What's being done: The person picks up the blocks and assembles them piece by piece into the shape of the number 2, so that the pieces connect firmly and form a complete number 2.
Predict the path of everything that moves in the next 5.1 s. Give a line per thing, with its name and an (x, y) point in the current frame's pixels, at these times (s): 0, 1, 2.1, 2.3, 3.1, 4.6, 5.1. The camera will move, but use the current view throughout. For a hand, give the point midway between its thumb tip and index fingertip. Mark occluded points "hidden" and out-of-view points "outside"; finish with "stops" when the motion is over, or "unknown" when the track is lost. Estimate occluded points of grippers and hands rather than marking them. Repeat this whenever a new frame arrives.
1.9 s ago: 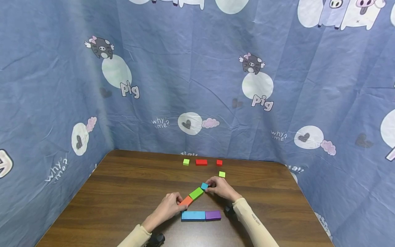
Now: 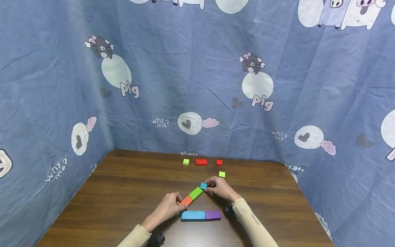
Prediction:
right hand: (199, 186) (199, 185) (211, 179) (213, 177) (218, 172) stops

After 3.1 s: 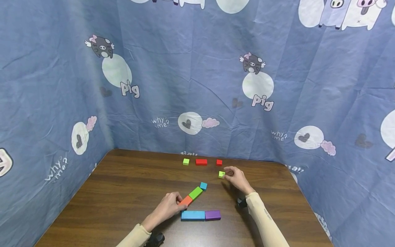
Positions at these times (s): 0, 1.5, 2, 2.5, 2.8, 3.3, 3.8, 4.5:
small lime-green cube: (222, 174) (221, 174) (221, 175) (220, 175) (219, 176) (216, 177) (213, 177) (209, 178)
right hand: (218, 172) (217, 174) (217, 175) (215, 175) (215, 176) (212, 177) (209, 177) (205, 177)

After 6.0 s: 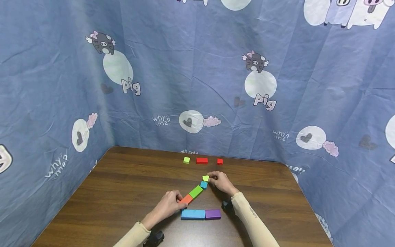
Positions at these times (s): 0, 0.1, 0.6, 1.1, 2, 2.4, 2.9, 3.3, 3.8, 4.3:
right hand: (202, 177) (202, 176) (202, 177) (203, 177) (202, 178) (203, 176) (209, 172) (214, 170) (218, 168) (218, 164)

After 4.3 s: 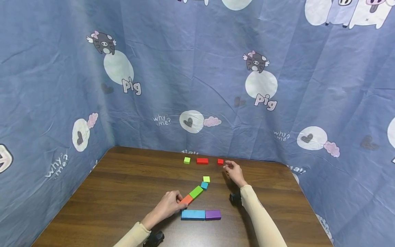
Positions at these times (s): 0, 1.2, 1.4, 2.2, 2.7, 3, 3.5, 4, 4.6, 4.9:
small red cube: (220, 161) (220, 161) (220, 162) (220, 164) (220, 165) (219, 166) (218, 167) (217, 168) (215, 169) (214, 170)
right hand: (219, 164) (216, 159) (215, 161) (216, 164) (215, 164) (215, 164) (214, 166) (213, 167) stops

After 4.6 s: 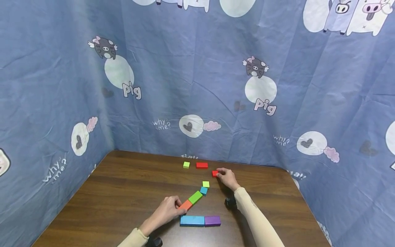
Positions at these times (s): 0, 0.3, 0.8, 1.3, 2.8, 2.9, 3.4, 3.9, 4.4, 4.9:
small red cube: (215, 174) (213, 174) (210, 174) (208, 175) (206, 176) stops
right hand: (211, 172) (210, 172) (207, 173) (204, 173) (202, 175) stops

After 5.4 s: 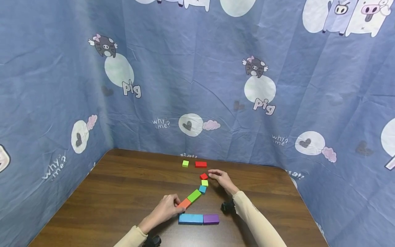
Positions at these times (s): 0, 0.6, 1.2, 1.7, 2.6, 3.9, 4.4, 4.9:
left hand: (177, 207) (178, 205) (177, 190) (183, 173) (191, 164) (192, 163) (190, 164) (187, 167)
right hand: (203, 173) (202, 178) stops

